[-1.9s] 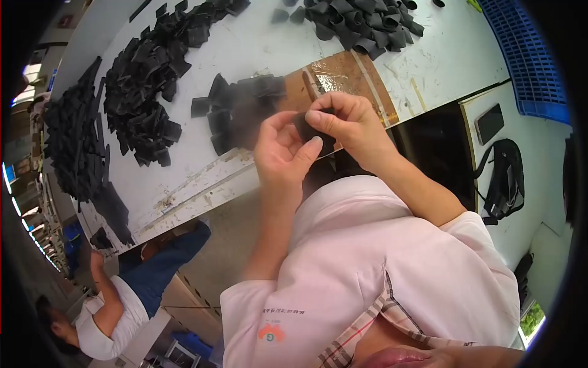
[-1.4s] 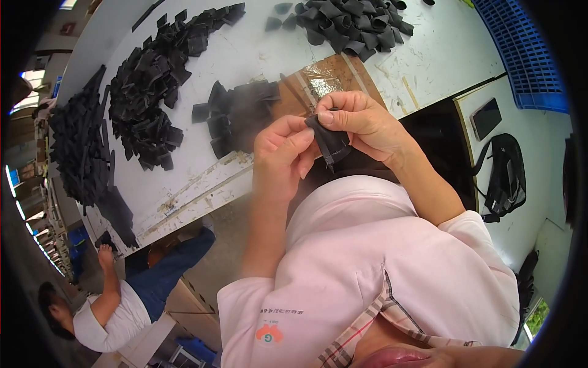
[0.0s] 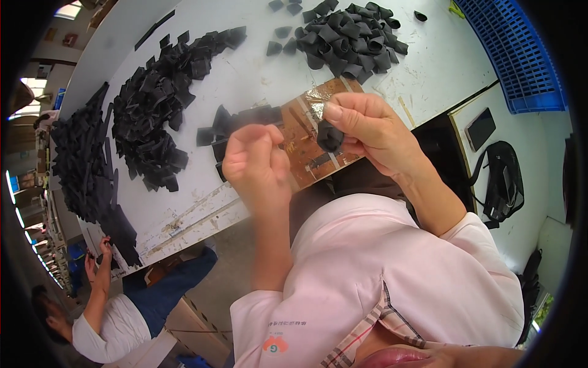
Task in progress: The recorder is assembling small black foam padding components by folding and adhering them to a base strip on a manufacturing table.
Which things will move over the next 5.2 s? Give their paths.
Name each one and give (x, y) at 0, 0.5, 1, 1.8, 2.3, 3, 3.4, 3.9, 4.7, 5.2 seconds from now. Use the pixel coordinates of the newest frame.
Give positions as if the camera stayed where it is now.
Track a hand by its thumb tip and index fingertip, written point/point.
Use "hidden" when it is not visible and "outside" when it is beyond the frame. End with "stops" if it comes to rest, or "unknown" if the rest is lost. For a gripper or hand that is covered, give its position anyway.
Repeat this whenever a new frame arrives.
small black fabric loop piece: (330, 135) (316, 112) (308, 121) (292, 125) (293, 126) (281, 122) (289, 122) (291, 118) (290, 121) hidden
left hand: (264, 136)/(263, 128) (271, 123)/(274, 124) (268, 123)/(270, 118) (266, 122)/(276, 112) (273, 123)/(273, 111) (246, 116)/(250, 109) (263, 126)/(262, 118) (270, 122)/(267, 120) (269, 126)/(271, 124) (201, 139)/(194, 140)
right hand: (330, 109)/(326, 129) (314, 83)/(325, 107) (304, 87)/(311, 116) (294, 98)/(300, 123) (291, 107)/(299, 126) (289, 135)/(294, 106) (310, 123)/(310, 114) (300, 129)/(295, 112) (303, 120)/(314, 117) (323, 138)/(315, 150)

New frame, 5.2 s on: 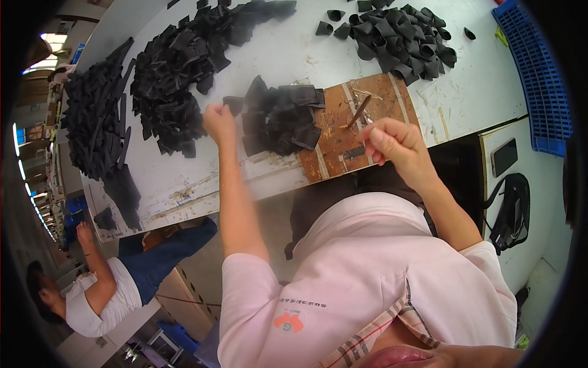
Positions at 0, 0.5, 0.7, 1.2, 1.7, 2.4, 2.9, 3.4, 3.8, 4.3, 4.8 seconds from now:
small black fabric loop piece: (232, 105) (345, 133) (354, 134) (366, 144) (374, 136) (365, 107) (376, 110) (381, 111) (353, 97) (363, 104) (368, 106)
left hand: (230, 107)/(221, 106) (319, 132)/(316, 125) (336, 134)/(334, 131) (355, 146)/(352, 148) (360, 143)/(357, 130) (333, 104)/(336, 95) (358, 111)/(352, 99) (364, 106)/(362, 85) (309, 95)/(313, 96) (328, 105)/(326, 101) (341, 108)/(334, 94)
right hand: (374, 132)/(362, 142) (345, 147)/(351, 129) (359, 146)/(363, 136) (362, 149)/(363, 132) (373, 132)/(371, 135) (363, 84)/(360, 113) (365, 91)/(362, 113) (376, 90)/(377, 94) (350, 114)/(365, 103) (363, 108)/(358, 93) (357, 111)/(352, 103)

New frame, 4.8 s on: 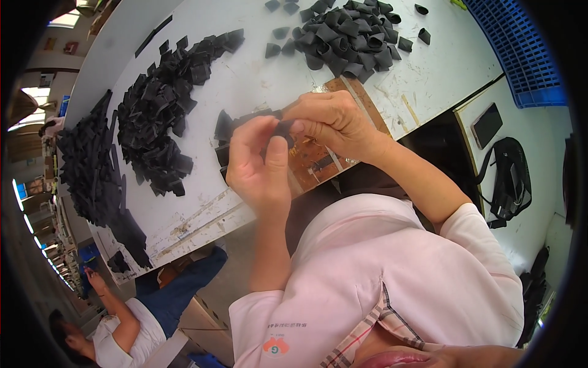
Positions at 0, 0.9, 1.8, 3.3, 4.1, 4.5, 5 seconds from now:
small black fabric loop piece: hidden hidden hidden (298, 164) (307, 142) (311, 156) (314, 160)
left hand: (270, 137)/(262, 126) (264, 129)/(267, 129) (280, 128)/(273, 127) (304, 161)/(282, 128) (279, 149)/(269, 139) (296, 153)/(299, 157) (297, 160)/(302, 165)
right hand: (293, 133)/(287, 126) (294, 134)/(291, 124) (297, 137)/(293, 127) (310, 158)/(310, 148) (326, 148)/(324, 140) (329, 167)/(318, 156) (327, 171)/(318, 161)

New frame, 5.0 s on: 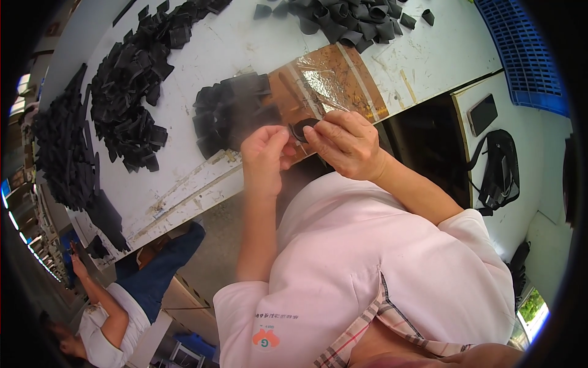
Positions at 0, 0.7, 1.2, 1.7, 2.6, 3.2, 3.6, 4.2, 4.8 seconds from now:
small black fabric loop piece: (305, 130) (295, 131) (290, 127) (293, 121) (290, 89) (262, 93) (268, 93) (271, 98) (285, 82)
left hand: (285, 129)/(290, 135) (283, 131)/(285, 130) (282, 126)/(278, 126) (282, 114)/(277, 109) (255, 92)/(245, 71) (233, 99)/(228, 94) (241, 103)/(237, 99) (247, 109)/(241, 100) (277, 86)/(271, 83)
right hand: (319, 143)/(310, 131) (308, 155)/(311, 134) (302, 126)/(306, 120) (307, 106)/(308, 117) (291, 70)/(293, 84) (282, 104)/(280, 77) (288, 96)/(280, 84) (300, 88)/(293, 76) (295, 89)/(297, 79)

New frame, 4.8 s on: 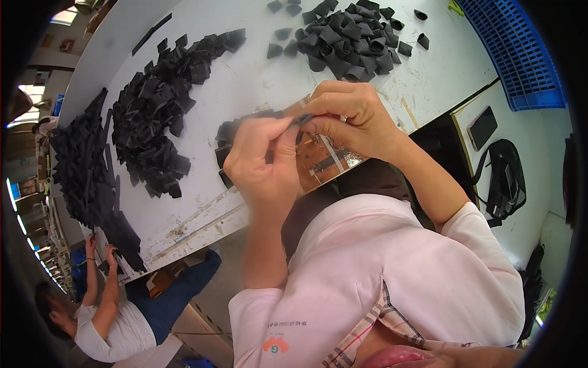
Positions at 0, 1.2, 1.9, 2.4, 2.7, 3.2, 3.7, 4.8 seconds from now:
small black fabric loop piece: hidden hidden hidden hidden (262, 120) (304, 156) (307, 154) (318, 143)
left hand: (293, 126)/(288, 123) (281, 118)/(268, 108) (267, 127)/(265, 120) (261, 126)/(262, 127) (254, 129)/(253, 126) (281, 158)/(284, 153) (298, 163)/(299, 161) (270, 142)/(271, 134)
right hand: (308, 127)/(309, 119) (349, 62)/(338, 72) (343, 139)/(340, 150) (344, 137)/(340, 146) (333, 150)/(328, 152) (320, 165)/(322, 158) (314, 180)/(318, 158) (317, 120)/(322, 141)

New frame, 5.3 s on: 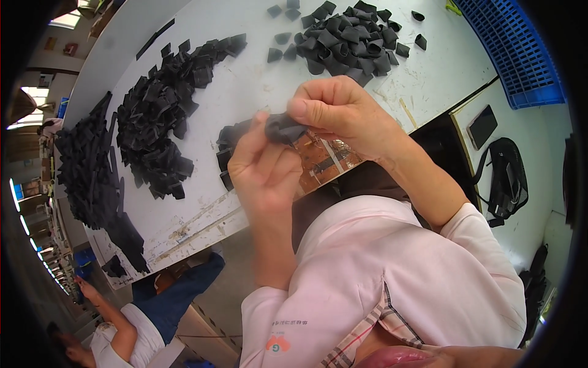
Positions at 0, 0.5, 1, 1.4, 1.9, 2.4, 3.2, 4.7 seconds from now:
small black fabric loop piece: (284, 129) (298, 138) (294, 136) (281, 132) (287, 125) hidden hidden hidden
left hand: (258, 127)/(256, 128) (281, 136)/(284, 124) (282, 126)/(278, 121) (250, 140)/(256, 134) (267, 134)/(268, 128) (287, 131)/(282, 120) (285, 135)/(284, 134) (293, 155)/(289, 149)
right hand: (292, 110)/(300, 127) (295, 114)/(302, 134) (297, 155)/(300, 120) (305, 134)/(310, 127) (307, 136)/(313, 129) (324, 49)/(316, 55) (331, 140)/(328, 148) (316, 144)/(314, 154)

